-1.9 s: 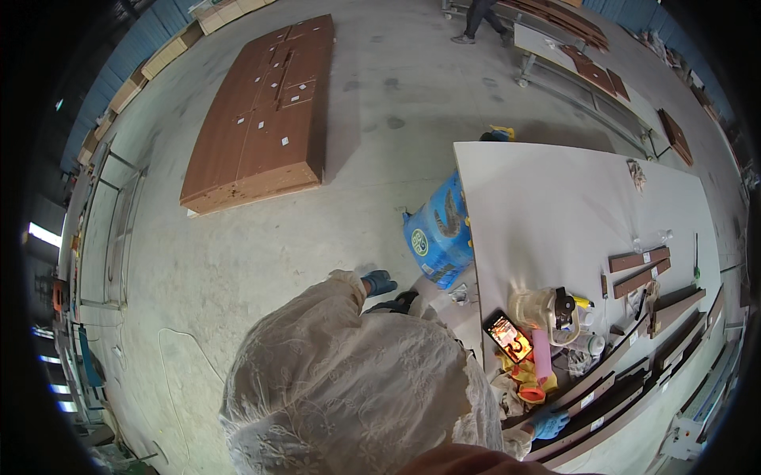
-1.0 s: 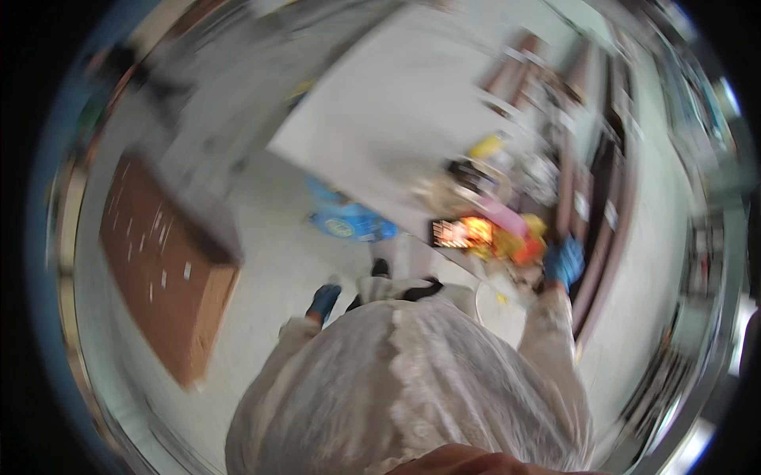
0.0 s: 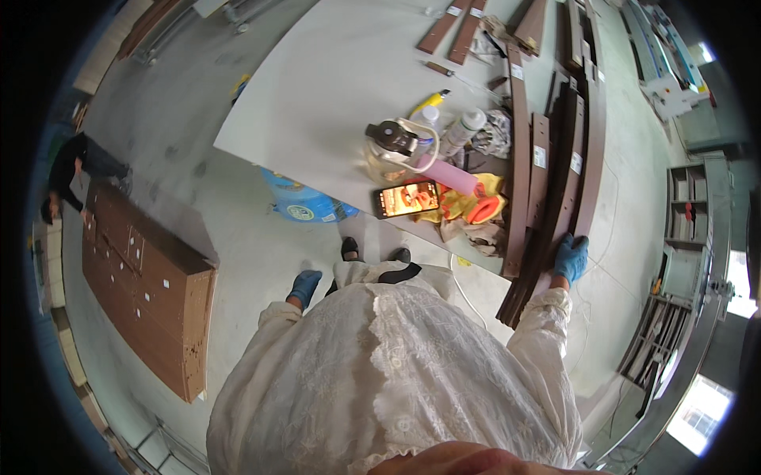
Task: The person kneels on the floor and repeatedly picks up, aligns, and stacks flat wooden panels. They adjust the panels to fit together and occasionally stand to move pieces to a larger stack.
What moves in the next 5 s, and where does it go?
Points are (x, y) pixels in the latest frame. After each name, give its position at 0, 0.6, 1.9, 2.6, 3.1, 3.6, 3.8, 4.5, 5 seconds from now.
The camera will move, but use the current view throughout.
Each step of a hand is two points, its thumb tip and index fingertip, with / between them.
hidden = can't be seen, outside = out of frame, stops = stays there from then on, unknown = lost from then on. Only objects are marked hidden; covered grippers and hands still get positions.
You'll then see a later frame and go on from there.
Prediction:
left hand: (321, 273)/(320, 273) (324, 250)/(322, 249) (316, 259)/(313, 258) (310, 262)/(307, 264) (315, 267)/(310, 267) (302, 265)/(299, 265) (286, 242)/(268, 234) (334, 178)/(306, 157) (340, 179)/(311, 155)
right hand: (569, 235)/(577, 240) (571, 240)/(582, 244) (556, 243)/(582, 243) (522, 221)/(544, 215) (517, 221)/(538, 217) (515, 229)/(530, 223) (523, 213)/(535, 206) (457, 68)/(475, 58) (458, 58)/(464, 61)

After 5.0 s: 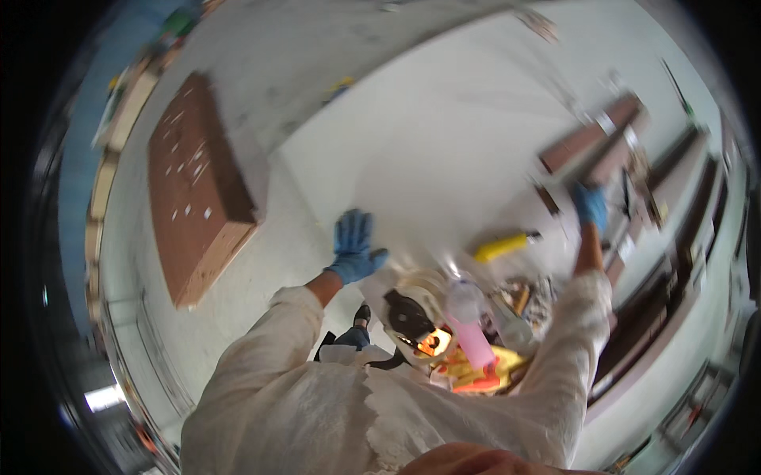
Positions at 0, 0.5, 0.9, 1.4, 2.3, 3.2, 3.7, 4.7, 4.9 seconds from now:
long narrow brown wooden strip: (617, 259) (617, 259) (617, 259) (617, 259) (569, 338) (246, 135) (193, 158) (202, 130) (199, 129)
short brown wooden strip: (616, 152) (668, 193) (632, 341) (598, 383) (594, 379) hidden hidden hidden hidden
left hand: (384, 253)/(367, 215) (400, 249)/(383, 211) (351, 249)/(348, 233) (368, 344)/(377, 333) (392, 353)/(399, 340) (204, 254)/(200, 225) (166, 188)/(170, 178) (163, 145)/(167, 143) (166, 138)/(163, 141)
right hand: (579, 182)/(584, 188) (650, 248)/(649, 231) (593, 390)/(595, 376) (526, 408)/(554, 407) (482, 430)/(506, 404) (208, 290)/(199, 266) (175, 211)/(181, 207) (176, 119)/(179, 122) (175, 117)/(177, 119)

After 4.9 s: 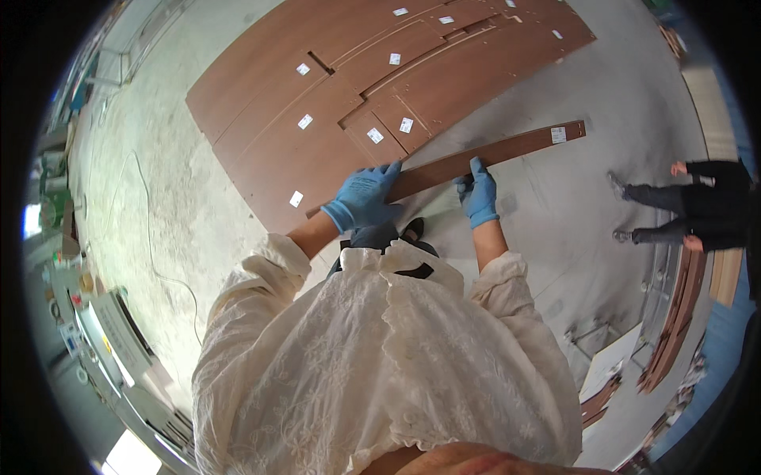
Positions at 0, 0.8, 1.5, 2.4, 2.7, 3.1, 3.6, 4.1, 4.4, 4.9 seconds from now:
long narrow brown wooden strip: (447, 167) (451, 71) (434, 69) (431, 71) (431, 73) (430, 73) (430, 73) (429, 74) (418, 69) (418, 69)
left hand: (397, 202)/(398, 165) (426, 80)/(419, 61) (412, 79)/(405, 65) (426, 90)/(413, 75) (424, 96)/(410, 79) (422, 97)/(409, 80) (418, 97)/(407, 80) (415, 97)/(404, 83) (407, 119)/(396, 108) (396, 180)/(381, 175)
right hand: (474, 158)/(467, 163) (464, 110)/(461, 116) (472, 157)/(474, 159) (471, 161)/(472, 165) (472, 162)/(474, 168) (472, 164)/(474, 169) (472, 162)/(474, 166) (465, 158)/(467, 162) (467, 172)/(468, 177) (484, 172)/(482, 178)

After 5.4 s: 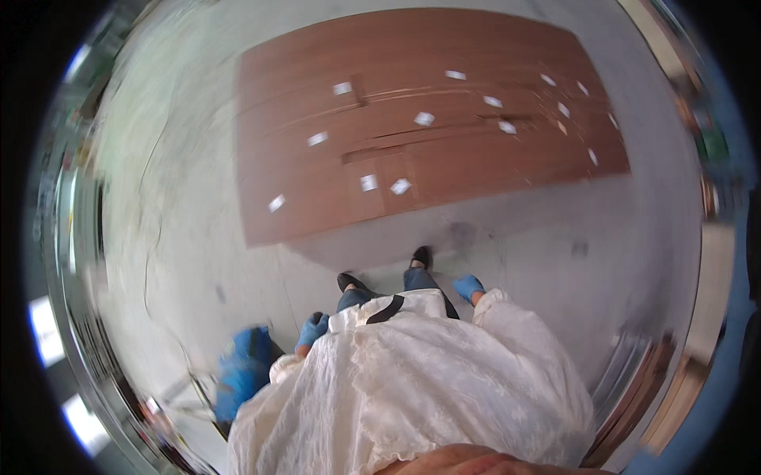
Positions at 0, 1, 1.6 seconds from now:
left hand: (327, 314)/(323, 313) (232, 359)/(237, 363) (192, 394)/(193, 409)
right hand: (454, 281)/(457, 282) (243, 242)/(250, 239) (162, 309)/(166, 306)

